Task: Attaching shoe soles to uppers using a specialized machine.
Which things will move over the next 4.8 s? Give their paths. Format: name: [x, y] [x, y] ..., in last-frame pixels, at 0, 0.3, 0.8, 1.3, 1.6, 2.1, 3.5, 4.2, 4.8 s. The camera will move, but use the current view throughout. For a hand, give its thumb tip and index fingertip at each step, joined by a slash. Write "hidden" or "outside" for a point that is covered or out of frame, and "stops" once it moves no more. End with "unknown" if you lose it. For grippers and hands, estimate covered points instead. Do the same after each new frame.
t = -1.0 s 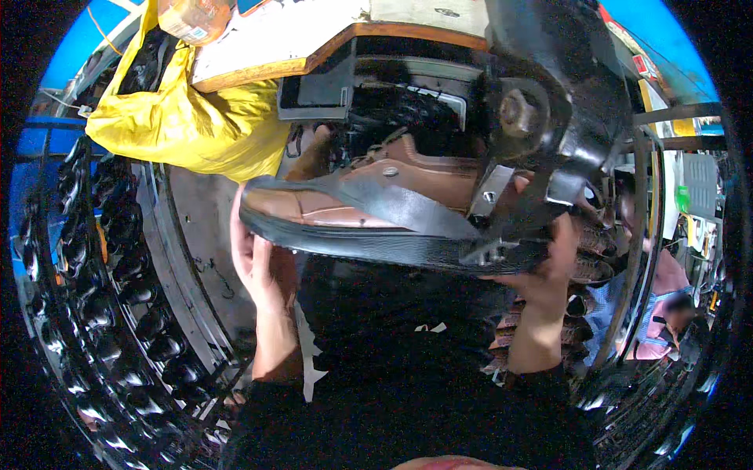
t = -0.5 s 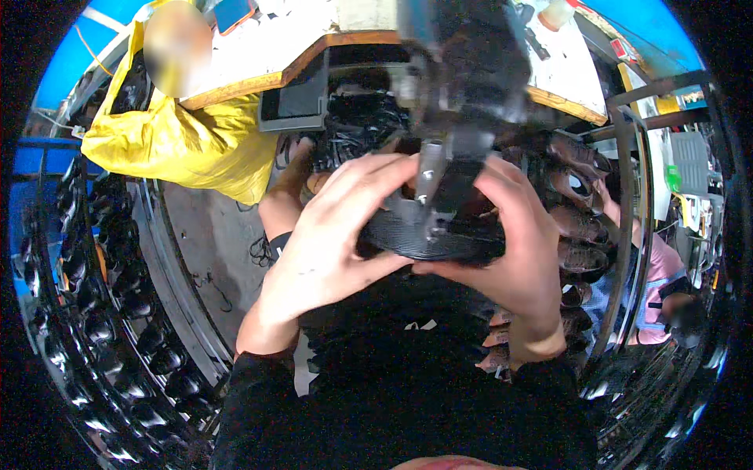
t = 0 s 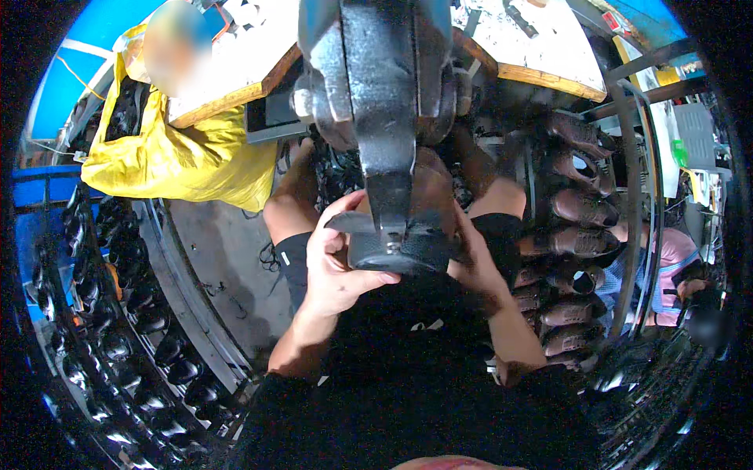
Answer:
brown leather shoe with black sole: [402, 221] [441, 217] [451, 214] [467, 213] [482, 206] [466, 198] [476, 202] [394, 212] [421, 254]
left hand: [401, 290]/[362, 197] [404, 272]/[378, 208] [430, 258]/[400, 190] [388, 261]/[365, 184] [408, 250]/[375, 177] [364, 238]/[334, 174] [356, 235]/[319, 179] [282, 206]/[310, 174] [349, 224]/[435, 229]
right hand: [427, 267]/[447, 199] [495, 261]/[503, 203] [472, 253]/[488, 172] [547, 249]/[562, 192] [551, 215]/[567, 175] [575, 188]/[583, 149] [600, 156]/[584, 143] [517, 246]/[504, 177] [487, 298]/[508, 260]

